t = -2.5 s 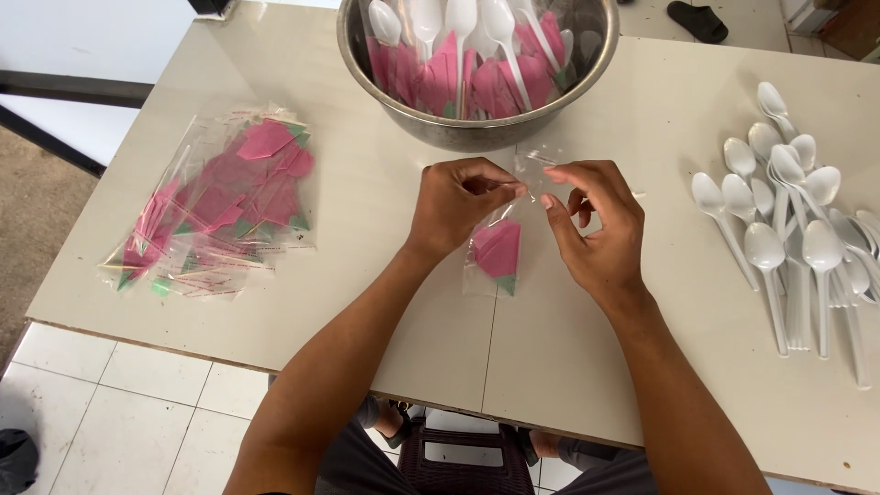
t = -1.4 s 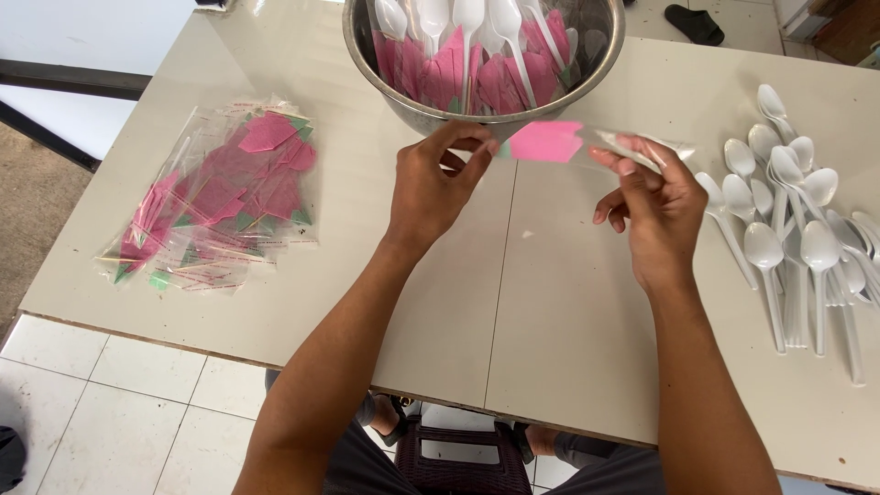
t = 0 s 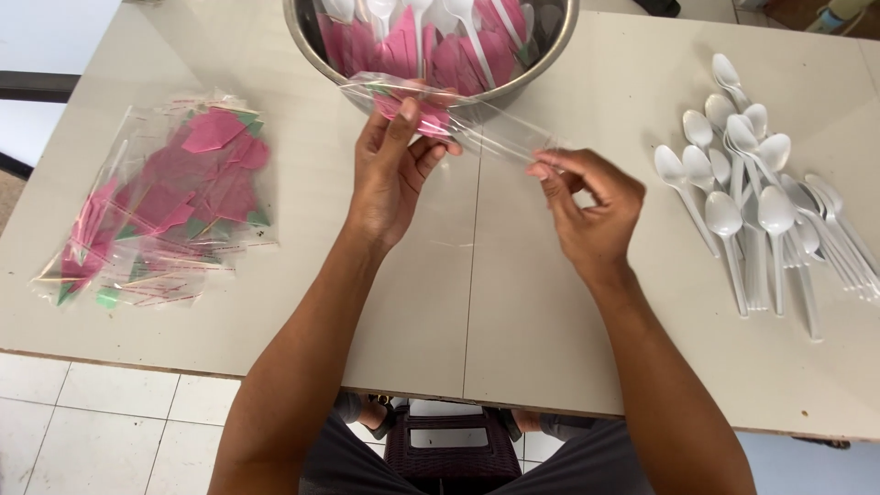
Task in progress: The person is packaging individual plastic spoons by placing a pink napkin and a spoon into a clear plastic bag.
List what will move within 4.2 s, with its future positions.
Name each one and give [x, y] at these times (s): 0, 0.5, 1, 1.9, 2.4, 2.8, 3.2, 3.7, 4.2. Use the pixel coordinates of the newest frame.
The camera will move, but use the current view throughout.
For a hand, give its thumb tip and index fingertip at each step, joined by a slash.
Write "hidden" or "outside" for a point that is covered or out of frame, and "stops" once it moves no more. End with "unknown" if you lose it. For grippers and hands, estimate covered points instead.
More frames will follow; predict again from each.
clear plastic bag with pink napkin: [457, 121] [450, 122] [448, 117] [458, 117] [485, 131] [492, 137] [497, 130] [529, 134] [531, 135]
white plastic spoon: [686, 201] [676, 179] [667, 183] [592, 132] [501, 143] [483, 143] [487, 135] [536, 142] [516, 149]
left hand: [410, 94]/[423, 92] [407, 102]/[422, 107] [401, 102]/[420, 80] [417, 115]/[427, 76] [448, 133]/[450, 84] [460, 140]/[466, 90] [460, 141]/[455, 81] [476, 158]/[477, 128] [496, 190]/[498, 164]
right hand: [535, 160]/[535, 158] [677, 171]/[677, 154] [652, 187]/[654, 169] [634, 143]/[642, 135] [573, 142]/[557, 164] [549, 167]/[548, 163] [635, 136]/[557, 116] [572, 146]/[583, 125] [518, 193]/[522, 167]

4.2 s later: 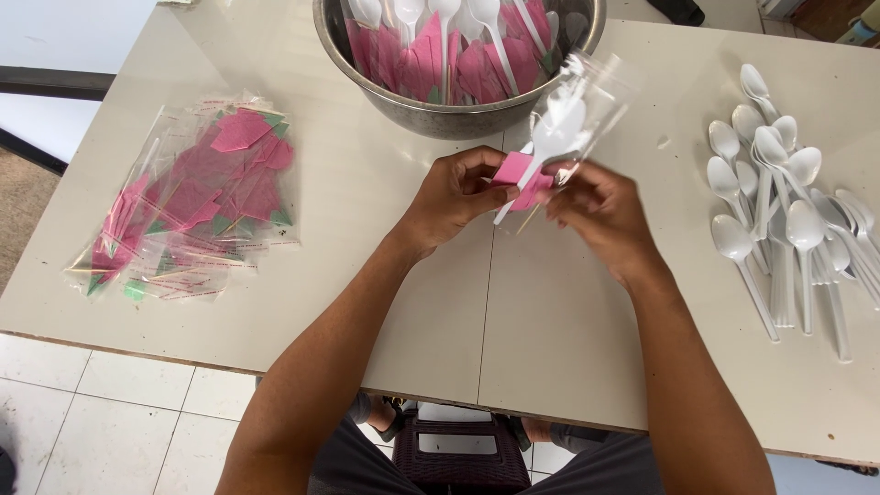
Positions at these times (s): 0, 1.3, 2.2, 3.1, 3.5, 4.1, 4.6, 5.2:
clear plastic bag with pink napkin: [234, 146] [234, 146] [261, 152] [556, 218] [544, 201] [516, 203] [498, 215] [500, 202]
left hand: [519, 196]/[522, 170] [345, 38]/[345, 35] [228, 153]/[235, 146] [480, 163]/[505, 206] [533, 132]/[541, 119] [520, 175]/[516, 171] [519, 183]/[514, 176] [509, 194]/[513, 177]
right hand: [541, 200]/[546, 174] [582, 172]/[564, 182] [586, 181]/[570, 183] [526, 213]/[518, 206] [517, 235]/[512, 234] [522, 210]/[513, 207] [541, 173]/[541, 166] [566, 166]/[561, 160]

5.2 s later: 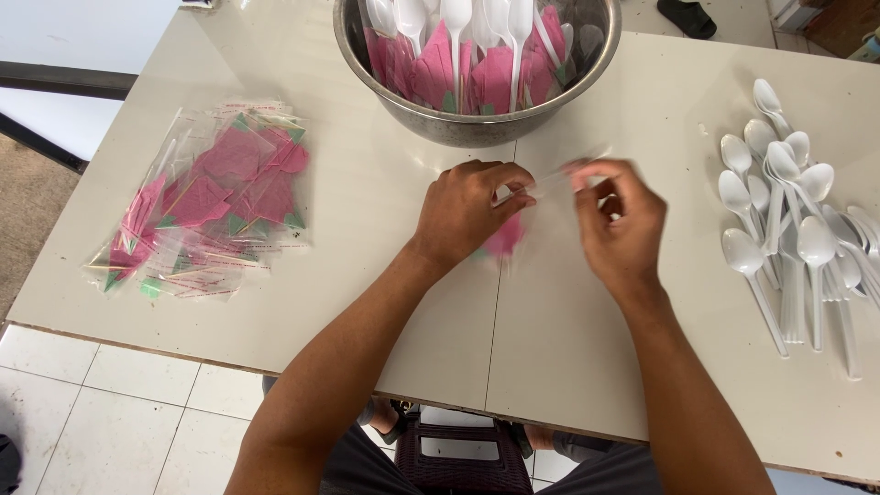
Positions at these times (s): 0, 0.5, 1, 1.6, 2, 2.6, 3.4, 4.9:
clear plastic bag with pink napkin: [517, 214] [547, 169] [598, 135] [516, 152] [493, 123] [494, 126] [495, 127] [526, 157]
white plastic spoon: [758, 289] [758, 289] [758, 289] [758, 289] [758, 289] [761, 298] [717, 172] [533, 164]
left hand: [522, 204]/[526, 188] [502, 180]/[507, 161] [486, 148]/[479, 175] [497, 127]/[512, 109] [451, 104]/[458, 99] [454, 109]/[470, 108] [456, 115]/[466, 85] [509, 168]/[518, 115]
right hand: [579, 179]/[575, 173] [595, 170]/[593, 166] [657, 149]/[637, 137] [533, 207]/[527, 185] [604, 167]/[598, 159] [726, 219]/[745, 184] [753, 142]/[748, 155] [589, 183]/[604, 186]

